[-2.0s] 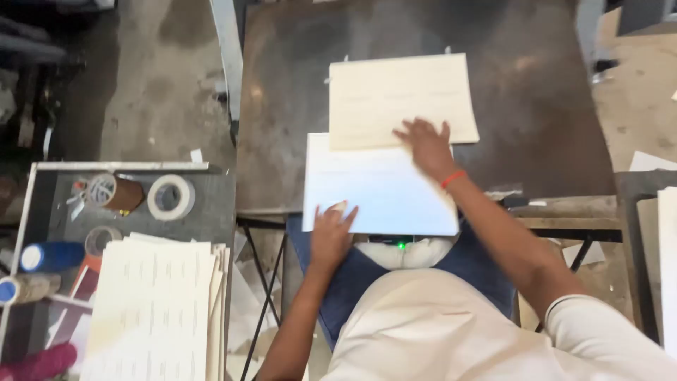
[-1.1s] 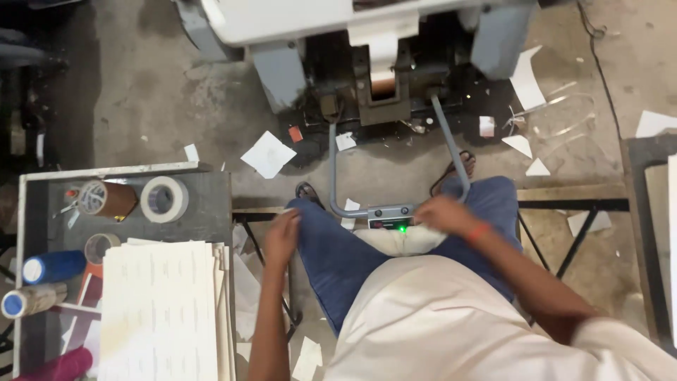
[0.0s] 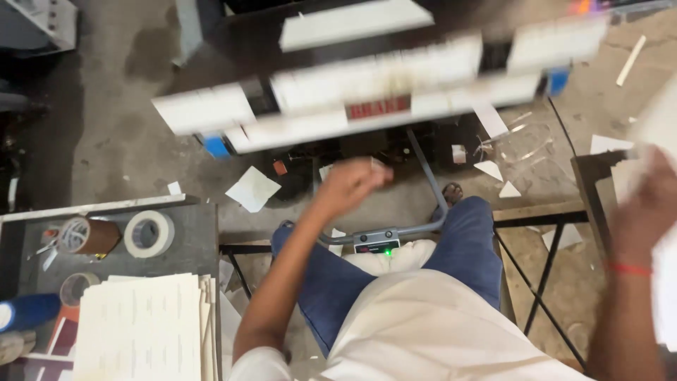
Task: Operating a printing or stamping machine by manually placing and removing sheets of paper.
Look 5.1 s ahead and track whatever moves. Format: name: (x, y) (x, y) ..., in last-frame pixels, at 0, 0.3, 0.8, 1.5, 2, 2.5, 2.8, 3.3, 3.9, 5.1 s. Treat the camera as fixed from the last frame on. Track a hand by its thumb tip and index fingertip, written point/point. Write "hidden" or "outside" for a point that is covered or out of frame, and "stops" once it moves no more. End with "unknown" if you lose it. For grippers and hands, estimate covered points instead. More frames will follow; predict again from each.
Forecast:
printed cream paper sheet: (357, 24) (353, 113) (152, 308) (132, 329) (132, 329) (132, 329) (132, 329) (132, 329) hidden hidden
printed cream paper sheet: (658, 143) (374, 117) (346, 81) hidden hidden (347, 42) (336, 110) (190, 274) (114, 370) (114, 370)
printed cream paper sheet: hidden (646, 239) (646, 239) (646, 239) (644, 234) (495, 166) (381, 114) (342, 97) hidden (125, 328)
printed cream paper sheet: hidden hidden hidden hidden hidden hidden (634, 254) hidden hidden outside
left hand: (381, 177)/(387, 175) (370, 178)/(350, 157) outside/(159, 366) (326, 242)/(322, 240) (346, 237)/(344, 234) (374, 213)/(377, 208) (361, 165)/(351, 142) (209, 335)/(207, 312) (255, 321)/(244, 306) (365, 192)/(369, 191)
right hand: (650, 181)/(643, 161) (402, 159)/(380, 144) (362, 114)/(357, 100) (509, 218)/(504, 212) (593, 276)/(636, 281) unknown

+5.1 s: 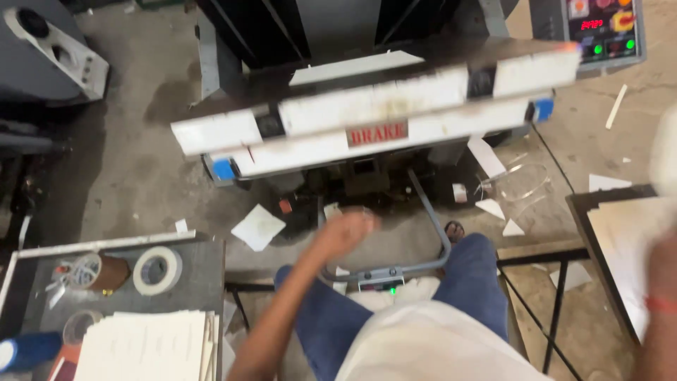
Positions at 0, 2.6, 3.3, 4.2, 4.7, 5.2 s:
printed cream paper sheet: (666, 159) (356, 85) (271, 247) (163, 321) stops
printed cream paper sheet: hidden (657, 139) (365, 136) hidden hidden (376, 77)
printed cream paper sheet: hidden hidden hidden (616, 216) (659, 251) (493, 200)
left hand: (369, 223)/(373, 221) (388, 231)/(393, 228) (246, 304)/(251, 288) (331, 280)/(332, 279) (348, 252)/(351, 254) (392, 244)/(395, 243)
right hand: (647, 204)/(639, 185) (588, 186)/(598, 165) (382, 166)/(369, 154) (485, 220)/(480, 211) (595, 297)/(665, 298) unknown

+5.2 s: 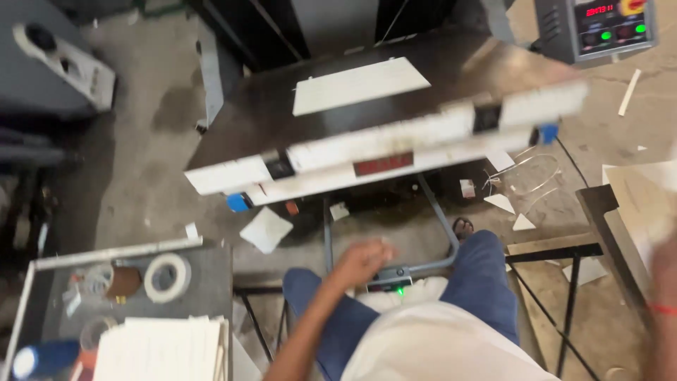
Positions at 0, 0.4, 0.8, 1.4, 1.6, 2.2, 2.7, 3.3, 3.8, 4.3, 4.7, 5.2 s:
printed cream paper sheet: (360, 86) (366, 222) (185, 324) (149, 377) (149, 377) (149, 377) (149, 377) (149, 377) hidden hidden hidden hidden
printed cream paper sheet: (489, 202) (362, 173) (343, 123) hidden hidden hidden (354, 136) (218, 294) outside hidden hidden hidden
printed cream paper sheet: hidden (641, 232) (641, 232) (641, 232) (641, 232) (637, 241) (515, 153) (349, 132) hidden hidden hidden (426, 115)
printed cream paper sheet: hidden hidden hidden hidden hidden hidden (638, 275) hidden hidden outside outside outside
left hand: (389, 254)/(393, 251) (366, 250)/(351, 221) outside/(198, 371) (269, 304)/(269, 296) (349, 285)/(349, 278) (354, 260)/(356, 267) (359, 196)/(357, 189) (201, 374)/(199, 349) (217, 372)/(212, 365) (362, 286)/(362, 281) (340, 269)/(343, 267) (398, 176)/(399, 176)

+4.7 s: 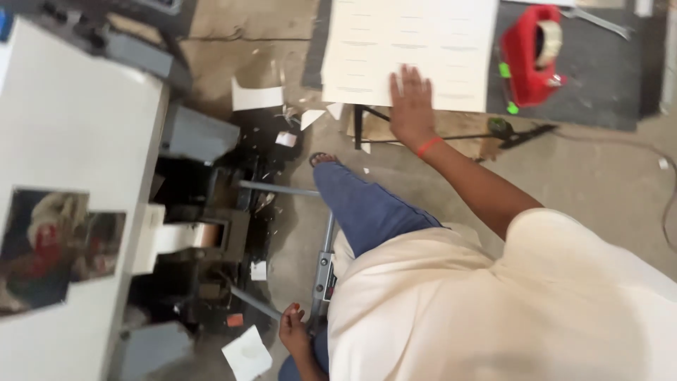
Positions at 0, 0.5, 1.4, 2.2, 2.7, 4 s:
printed cream paper sheet: (407, 48) (315, 101) (9, 356) hidden hidden outside
printed cream paper sheet: hidden (489, 90) hidden (337, 27) (371, 64) hidden
left hand: (294, 307)/(295, 301) (203, 246)/(206, 240) unknown
right hand: (398, 105)/(396, 74) (366, 99)/(336, 86) (68, 298)/(52, 289) (303, 109)/(292, 73) (353, 120)/(345, 105) (59, 264)/(67, 250)

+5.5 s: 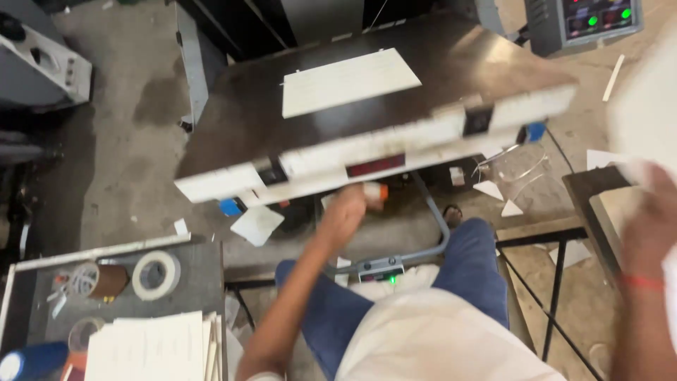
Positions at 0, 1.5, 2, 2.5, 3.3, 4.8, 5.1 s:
printed cream paper sheet: (647, 106) hidden hidden (348, 73) (216, 277) (162, 353) (162, 353)
printed cream paper sheet: hidden hidden hidden (645, 231) (321, 121) hidden (155, 350)
left hand: (362, 203)/(374, 199) (328, 276)/(325, 272) (351, 253)/(355, 252) (372, 234)/(381, 232) (216, 348)/(213, 322) (345, 255)/(347, 255) (391, 224)/(394, 222)
right hand: (598, 183)/(604, 162) (450, 234)/(448, 227) unknown

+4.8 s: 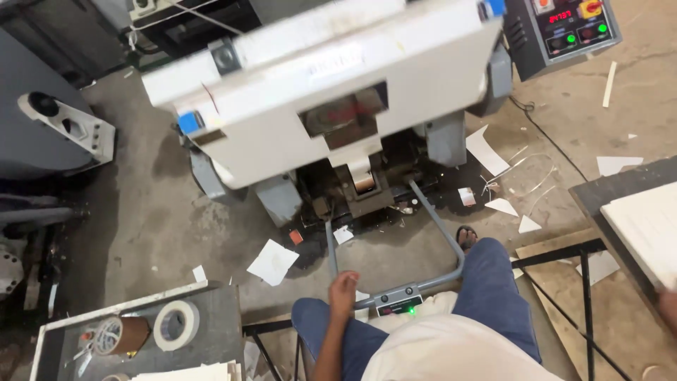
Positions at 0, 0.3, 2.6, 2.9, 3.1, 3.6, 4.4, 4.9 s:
printed cream paper sheet: hidden (654, 152) hidden (348, 107) (344, 149) (251, 279) (158, 373) (158, 373)
printed cream paper sheet: hidden hidden (655, 250) (652, 146) (444, 136) (346, 141) hidden hidden
left hand: (352, 274)/(355, 274) (397, 243)/(400, 241) (365, 278)/(368, 274) (366, 215)/(376, 214) (353, 177)/(343, 162) (231, 353)/(234, 323) (340, 283)/(334, 282) (352, 275)/(354, 274)

